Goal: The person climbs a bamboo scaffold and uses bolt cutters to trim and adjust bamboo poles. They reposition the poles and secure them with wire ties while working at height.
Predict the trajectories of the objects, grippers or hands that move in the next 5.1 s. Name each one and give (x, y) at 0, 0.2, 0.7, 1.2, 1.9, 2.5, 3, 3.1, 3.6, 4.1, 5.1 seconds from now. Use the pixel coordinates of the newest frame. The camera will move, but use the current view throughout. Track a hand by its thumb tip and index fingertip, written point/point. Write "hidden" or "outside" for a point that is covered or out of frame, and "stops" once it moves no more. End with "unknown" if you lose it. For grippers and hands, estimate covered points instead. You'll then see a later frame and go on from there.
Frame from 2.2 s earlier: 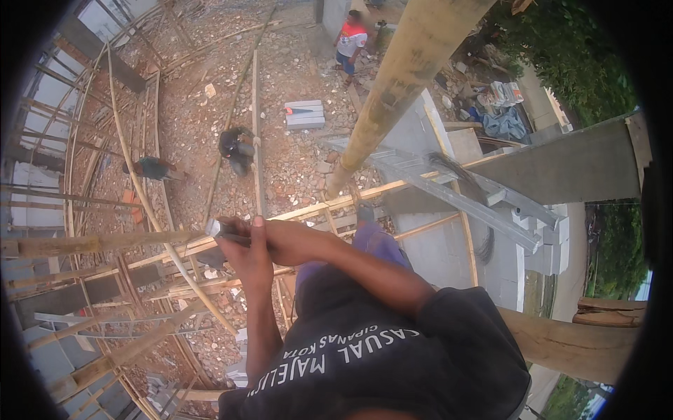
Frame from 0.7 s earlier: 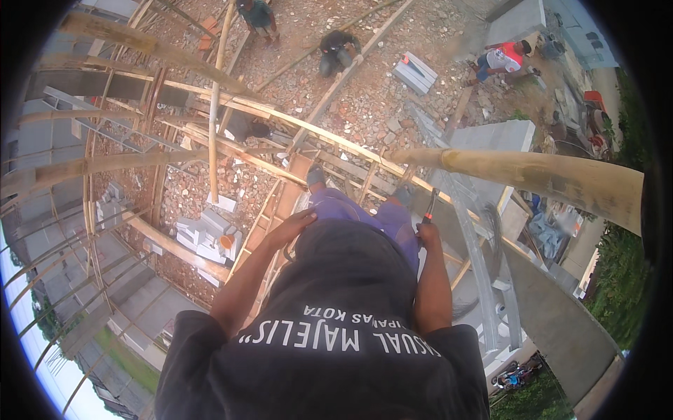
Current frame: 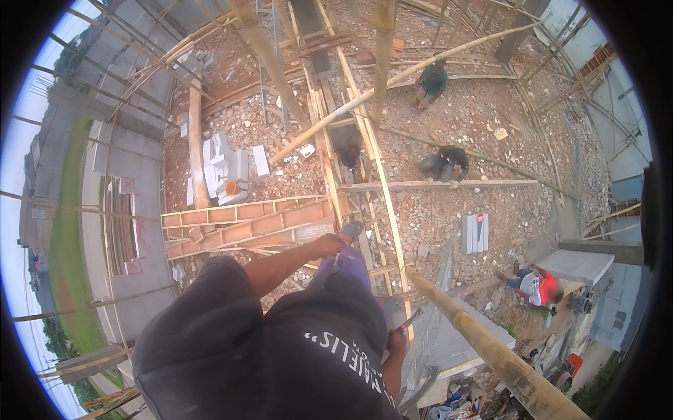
left hand: (347, 244)/(342, 246) (339, 229)/(335, 234) (315, 217)/(302, 208) (191, 84)/(186, 81) (212, 97)/(211, 87) (341, 227)/(333, 227) (385, 235)/(382, 232) (401, 264)/(400, 258) (438, 310)/(438, 301) (409, 286)/(408, 282) (389, 257)/(384, 253)

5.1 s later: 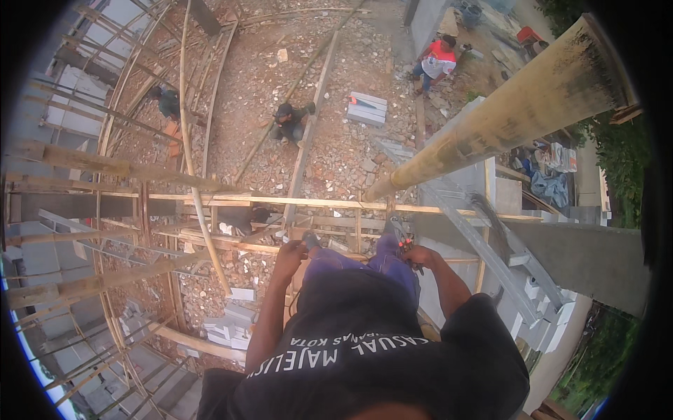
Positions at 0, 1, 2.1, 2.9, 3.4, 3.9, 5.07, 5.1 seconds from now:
black-handled cutting pincers with orange bands: (404, 244) (412, 239) (417, 269) (411, 269) (407, 266) (407, 297) stops
left hand: (305, 243)/(305, 243) (306, 269)/(303, 276) (309, 234)/(307, 230) (371, 226)/(368, 213) (403, 220)/(395, 211) (397, 197)/(392, 183) stops
right hand: (401, 258)/(403, 260) (410, 250)/(415, 255) (411, 271)/(418, 277) (409, 275)/(408, 281) (405, 266)/(398, 277) (402, 295)/(397, 299) (401, 294)/(394, 304) (400, 294)/(393, 304)

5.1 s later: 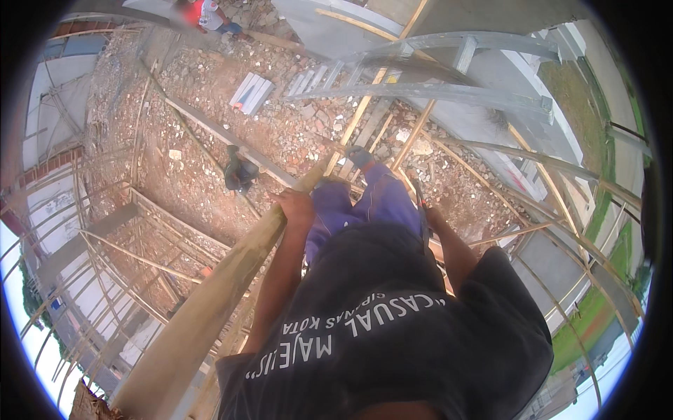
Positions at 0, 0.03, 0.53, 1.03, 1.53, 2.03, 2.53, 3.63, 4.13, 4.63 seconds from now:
black-handled cutting pincers with orange bands: (422, 205) (421, 205) (418, 183) (421, 171) (405, 111) (357, 60) (342, 106) hidden hidden hidden
left hand: (302, 202)/(292, 196) (303, 203)/(294, 197) (306, 235)/(306, 236) (255, 231)/(254, 226) (291, 245)/(293, 248) (284, 237)/(284, 236) (311, 263)/(313, 263) (330, 395)/(335, 406) (327, 396)/(331, 396) (319, 250)/(319, 252)
right hand: (414, 210)/(420, 220) (414, 211)/(420, 220) (414, 190)/(422, 193) (416, 178)/(422, 184) (405, 109)/(401, 113) (360, 50)/(353, 41) (337, 92)/(329, 90) (356, 112)/(355, 108) (359, 117)/(360, 115) (372, 124)/(373, 124)

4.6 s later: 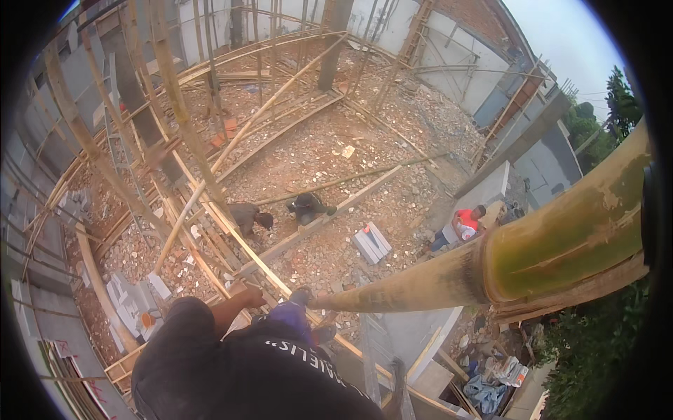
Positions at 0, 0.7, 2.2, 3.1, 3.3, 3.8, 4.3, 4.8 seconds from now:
left hand: (265, 304)/(258, 300) (277, 295)/(278, 288) (290, 303)/(292, 299) (377, 358)/(376, 353) (382, 357)/(381, 352) (399, 346)/(398, 341) (393, 332)/(391, 327) (345, 328)/(343, 322)
right hand: (365, 369)/(363, 369) outside outside outside unknown

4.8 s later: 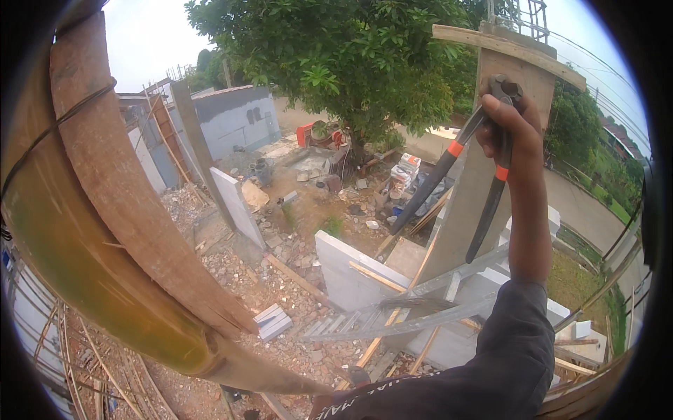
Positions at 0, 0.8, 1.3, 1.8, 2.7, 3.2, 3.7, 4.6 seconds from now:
black-handled cutting pincers with orange bands: (478, 162) (386, 341) (420, 334) (420, 350) (421, 356) stops
left hand: (337, 372)/(333, 373) (378, 395)/(375, 395) (388, 402)/(389, 397) (402, 395)/(399, 392) (394, 391)/(398, 389) (403, 395)/(404, 393) (408, 396)/(405, 393) (412, 394)/(413, 391)
right hand: (485, 97)/(479, 95) (397, 347)/(397, 341) (430, 340)/(432, 334) (437, 352)/(441, 346) (438, 354)/(442, 344) stops

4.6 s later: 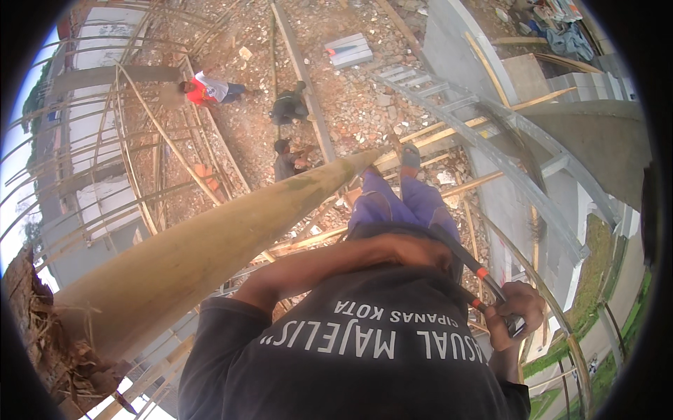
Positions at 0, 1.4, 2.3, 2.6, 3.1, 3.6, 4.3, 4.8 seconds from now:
black-handled cutting pincers with orange bands: (477, 287) (463, 291) (452, 284) (446, 282) (449, 276) (441, 277) (438, 266) (449, 257)
left hand: (437, 283)/(441, 271) (440, 267)/(442, 254) (442, 266)/(440, 254) (442, 267)/(442, 254) (438, 264)/(437, 252) (420, 274)/(426, 262) (430, 277)/(437, 263) (422, 254)/(425, 253)
right hand: (488, 309)/(503, 308) (471, 313)/(482, 320) (467, 318)/(470, 314) (465, 325)/(466, 314) (463, 323)/(468, 311) (451, 313)/(456, 316) (445, 303)/(444, 302) (444, 306)/(449, 286)

